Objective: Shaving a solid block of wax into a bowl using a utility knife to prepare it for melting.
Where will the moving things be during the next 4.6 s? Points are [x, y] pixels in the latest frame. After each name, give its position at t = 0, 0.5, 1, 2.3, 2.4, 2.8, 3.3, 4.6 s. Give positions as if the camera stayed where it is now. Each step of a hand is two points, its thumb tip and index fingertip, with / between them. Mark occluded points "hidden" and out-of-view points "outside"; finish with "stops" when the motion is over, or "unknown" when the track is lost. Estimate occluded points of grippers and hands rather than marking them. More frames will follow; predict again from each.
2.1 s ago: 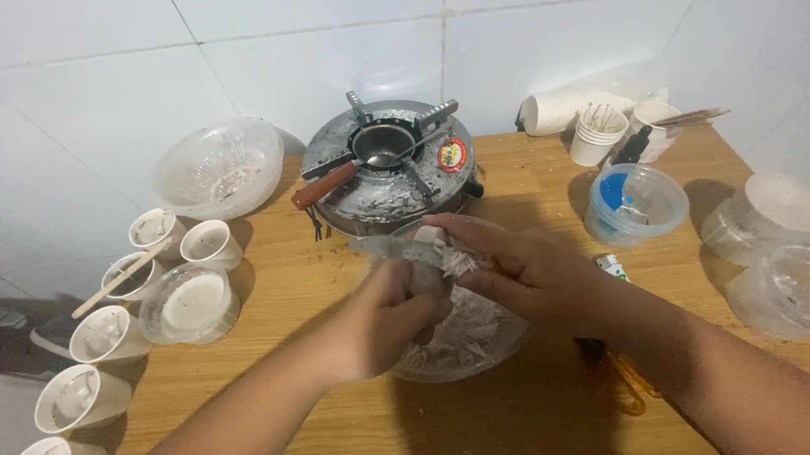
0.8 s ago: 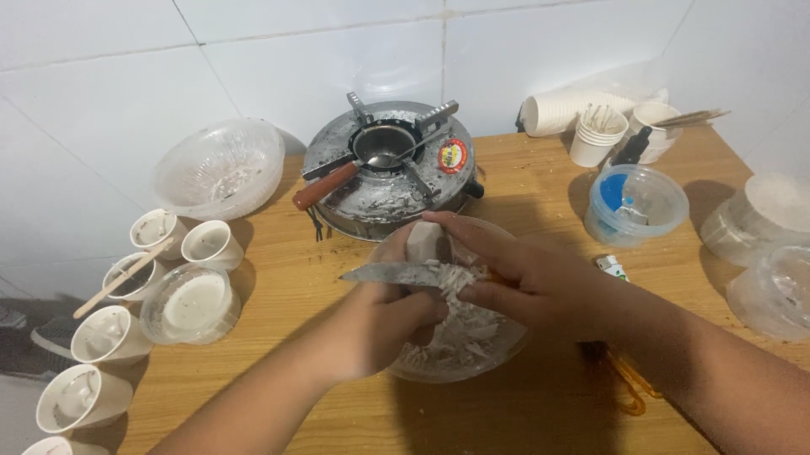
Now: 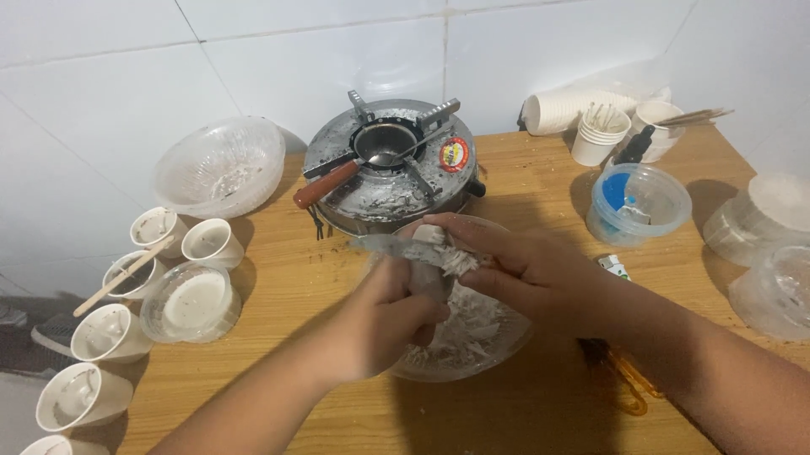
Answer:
white wax block: [429, 259] [425, 252] [427, 250] [421, 249] [422, 249] [421, 249] [416, 266] [407, 255]
yellow-handled knife: [437, 255] [440, 286] [436, 284] [438, 271] [438, 271] [438, 268] [440, 251] [494, 248]
left hand: [445, 307]/[418, 335] [435, 315]/[446, 235] [434, 308]/[451, 228] [433, 292]/[438, 255] [434, 289]/[441, 250] [442, 282]/[442, 249] [449, 288]/[431, 260] [427, 272]/[416, 236]
right hand: [466, 278]/[430, 221] [470, 301]/[441, 208] [468, 298]/[443, 213] [464, 289]/[430, 224] [464, 288]/[426, 223] [466, 287]/[430, 230] [470, 276]/[445, 201] [547, 223]/[516, 234]

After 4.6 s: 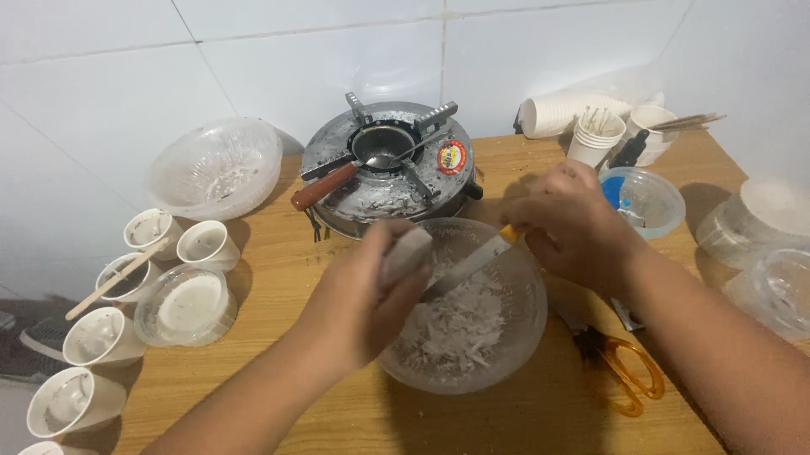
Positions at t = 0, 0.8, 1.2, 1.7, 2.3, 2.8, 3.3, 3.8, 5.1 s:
white wax block: [405, 257] [415, 267] [416, 266] [424, 286] [384, 231] [395, 258] [395, 267] [398, 277] [413, 283]
yellow-handled knife: [491, 250] [531, 216] [520, 225] [526, 195] [528, 192] [487, 257] [455, 314] [452, 326] [464, 329]
left hand: [425, 274]/[414, 238] [425, 290]/[423, 252] [428, 285]/[428, 255] [434, 303]/[438, 252] [410, 234]/[396, 196] [351, 219]/[397, 189] [316, 236]/[392, 203] [327, 247]/[398, 221] [347, 251]/[412, 234]
right hand: [543, 225]/[513, 236] [574, 170]/[561, 183] [550, 189]/[546, 200] [581, 192]/[561, 190] [565, 207]/[554, 194] [513, 278]/[529, 291] [492, 333]/[517, 332] [490, 340]/[524, 336] [501, 352]/[524, 329]

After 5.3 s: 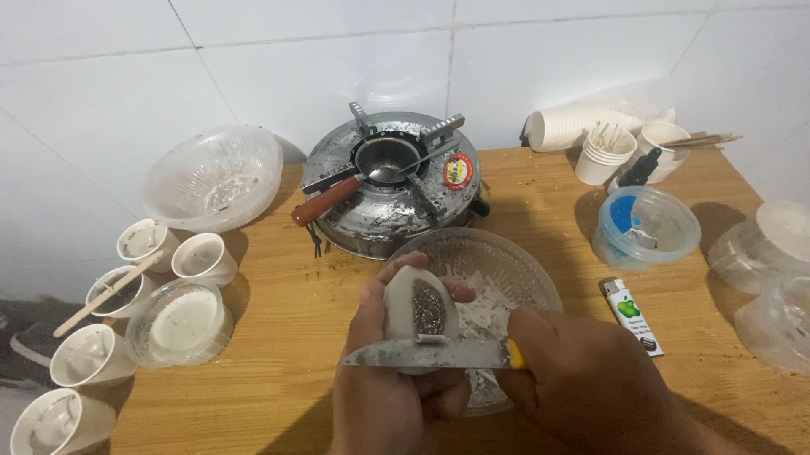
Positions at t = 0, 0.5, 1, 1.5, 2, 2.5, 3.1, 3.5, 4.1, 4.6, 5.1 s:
white wax block: [420, 312] [428, 317] [438, 326] [414, 317] [409, 329] [402, 327] [396, 323] [387, 312] [406, 285] [410, 273] [422, 282]
yellow-handled knife: [468, 354] [472, 344] [491, 308] [538, 263] [508, 289] [529, 259] [563, 256] [576, 273] [559, 268] stops
orange-handled scissors: [631, 422] [631, 422] [631, 422] [631, 422] [631, 422] [631, 422] [631, 422] [631, 422] [631, 422] [632, 379] [642, 381]
left hand: [364, 276]/[424, 262] [379, 279]/[432, 269] [385, 279]/[437, 255] [372, 279]/[426, 256] [375, 303]/[419, 272] [359, 290]/[410, 269] [367, 298]/[405, 268] [348, 299]/[401, 261] [450, 326]/[391, 239] [442, 296]/[404, 269] [448, 306]/[390, 233]
right hand: [513, 364]/[534, 352] [512, 354]/[535, 345] [529, 331]/[550, 334] [546, 298]/[558, 292] [517, 322]/[518, 311] [542, 287]/[535, 236] [573, 266]/[594, 276] [580, 288]/[608, 300] [604, 395]/[595, 337] [610, 340]/[564, 324] [563, 320]/[586, 312]

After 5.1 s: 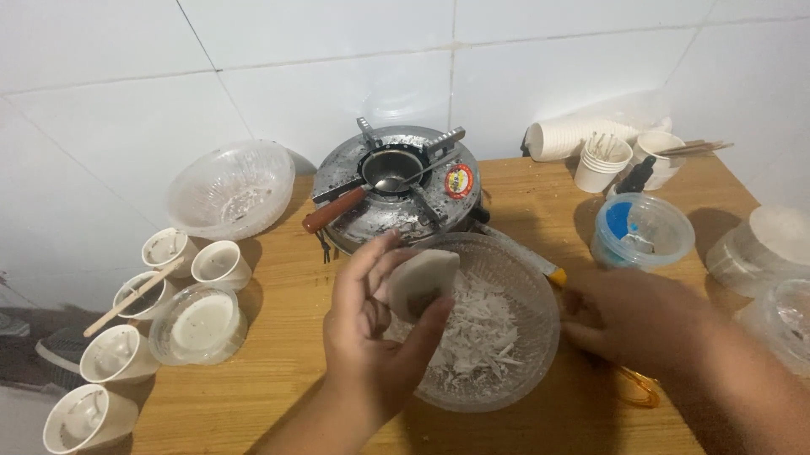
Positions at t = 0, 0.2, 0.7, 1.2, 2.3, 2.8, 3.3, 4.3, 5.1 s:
white wax block: [421, 283] [423, 286] [394, 282] [393, 279] [423, 294] [418, 291] [414, 292] [419, 289] [427, 297]
orange-handled scissors: [607, 361] [601, 354] [585, 334] [594, 321] [508, 346] [516, 358] [521, 361] [516, 363] [516, 367]
left hand: [446, 305]/[391, 238] [454, 310]/[400, 232] [371, 271]/[389, 242] [373, 273]/[395, 258] [412, 295]/[414, 268] [412, 289]/[411, 272] [403, 290]/[400, 274] [410, 285]/[411, 270] [412, 290]/[410, 275]
right hand: [561, 323]/[583, 316] [620, 377]/[612, 347] [580, 344]/[562, 316] [615, 338]/[588, 317] [508, 411]/[472, 328] [522, 387]/[489, 331] [514, 386]/[483, 335] [510, 381]/[482, 333] [508, 385]/[477, 342]

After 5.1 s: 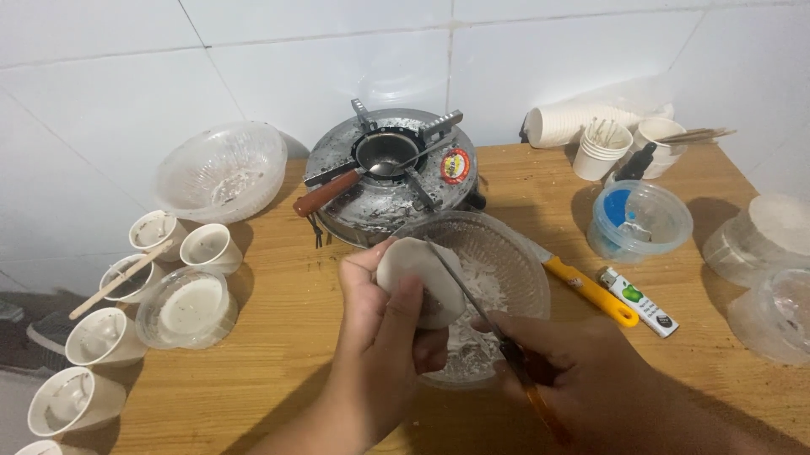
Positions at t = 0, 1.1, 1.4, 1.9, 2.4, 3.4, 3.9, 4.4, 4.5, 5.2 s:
clear plastic bowl of wax shavings: [463, 300] [463, 300] [457, 298] [458, 299] [453, 300] [446, 306] stops
right hand: [503, 372]/[472, 328] [489, 368]/[472, 328] [487, 385]/[462, 337] [494, 374]/[473, 332] [481, 399]/[462, 342] [487, 380]/[469, 351] [483, 389]/[466, 356] [489, 379]/[476, 360] [483, 381]/[474, 360] [497, 382]/[481, 372]

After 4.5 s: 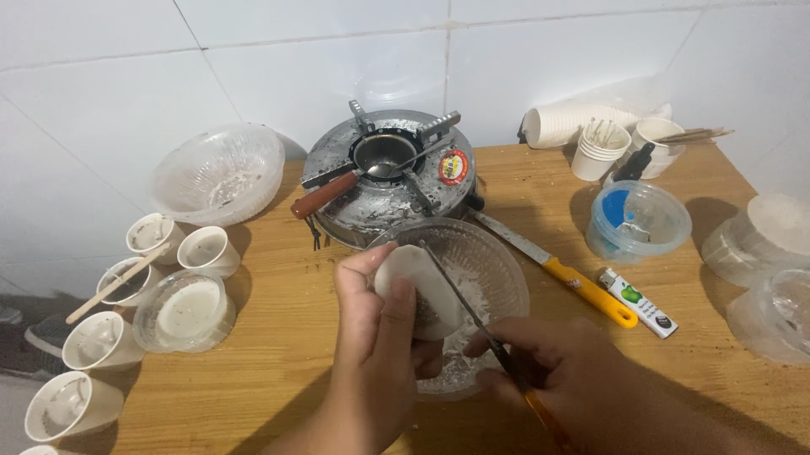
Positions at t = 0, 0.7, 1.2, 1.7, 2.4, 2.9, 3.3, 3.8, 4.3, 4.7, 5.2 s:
left hand: [399, 283]/[399, 265] [395, 279]/[395, 262] [399, 283]/[402, 264] [404, 284]/[401, 271] [400, 281]/[401, 269] [410, 287]/[411, 271] [403, 285]/[405, 267] [396, 275]/[399, 264] [411, 286]/[418, 267] [400, 281]/[401, 265] [408, 286]/[415, 268]
right hand: [481, 383]/[472, 362] [495, 384]/[478, 374] [481, 381]/[476, 372] [481, 383]/[475, 376] [478, 384]/[477, 376] [477, 398]/[477, 376] [478, 382]/[481, 379] [480, 381]/[489, 390] [477, 380]/[493, 398] [491, 388]/[503, 391] [489, 385]/[504, 393]

